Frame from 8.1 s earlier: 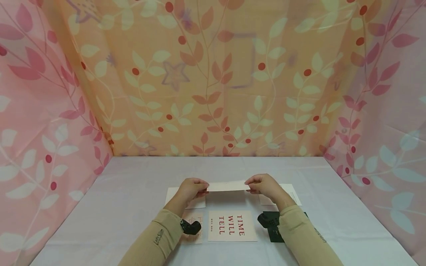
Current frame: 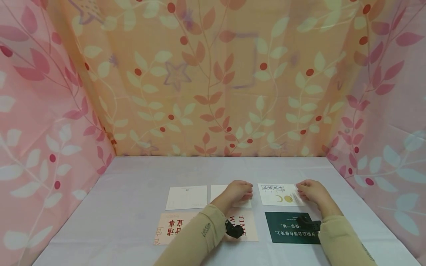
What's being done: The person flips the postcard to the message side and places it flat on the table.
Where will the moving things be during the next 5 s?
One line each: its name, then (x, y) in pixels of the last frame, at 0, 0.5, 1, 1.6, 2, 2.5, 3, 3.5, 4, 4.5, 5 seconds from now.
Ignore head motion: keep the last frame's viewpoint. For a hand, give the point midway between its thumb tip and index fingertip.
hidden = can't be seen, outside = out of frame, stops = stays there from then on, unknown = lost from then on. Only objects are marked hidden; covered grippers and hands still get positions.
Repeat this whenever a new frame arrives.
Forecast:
white postcard with gold sun and moon: (281, 195) (281, 195) (279, 194) (278, 194) (278, 194) (278, 194) (276, 194) (276, 193) (275, 189) (275, 187) (274, 185)
left hand: (252, 189) (255, 192) (257, 192) (257, 192) (257, 190) (259, 188) (261, 191) (261, 192) (258, 189) (257, 188) (255, 189)

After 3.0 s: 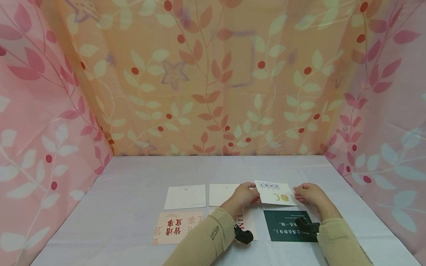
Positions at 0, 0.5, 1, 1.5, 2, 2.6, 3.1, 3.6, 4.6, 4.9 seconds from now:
white postcard with gold sun and moon: (275, 193) (275, 192) (274, 188) (273, 186) stops

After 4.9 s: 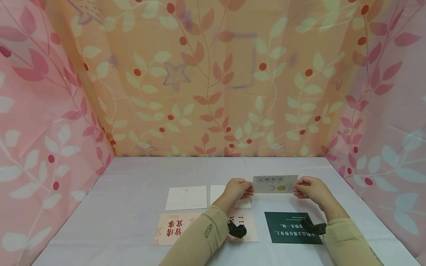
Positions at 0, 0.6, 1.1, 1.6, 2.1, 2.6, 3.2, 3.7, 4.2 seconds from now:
white postcard with gold sun and moon: (274, 185) (274, 188) (275, 191) (273, 191) (273, 192) (273, 192) (274, 194) stops
right hand: (295, 187) (293, 188) (292, 189) (292, 189) (290, 190) (291, 190) (293, 192) (293, 195) (292, 196)

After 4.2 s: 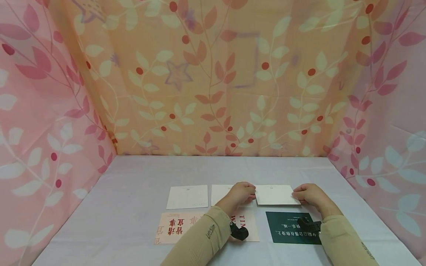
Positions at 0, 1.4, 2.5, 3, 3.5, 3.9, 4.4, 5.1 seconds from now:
left hand: (256, 191) (254, 191) (257, 199) (257, 203) (259, 208) (259, 212) (261, 215) (262, 214)
right hand: (293, 196) (293, 197) (304, 198) (308, 201) (314, 209) (316, 213) stops

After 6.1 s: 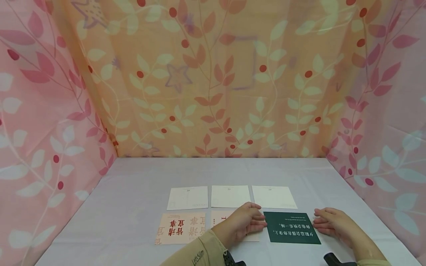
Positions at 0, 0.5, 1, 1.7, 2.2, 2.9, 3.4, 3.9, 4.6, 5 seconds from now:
dark green postcard with white text: (292, 228) (292, 227) (291, 226) (292, 227) (292, 226) (292, 226) (290, 223) (288, 219) (288, 214) (290, 210)
left hand: (260, 211) (260, 210) (263, 211) (270, 213) (271, 214) (273, 216) (271, 213) (269, 210) (267, 207) (267, 211)
right hand: (316, 214) (316, 213) (316, 215) (315, 215) (315, 215) (313, 216) (309, 219) (308, 218) (309, 216) (312, 214)

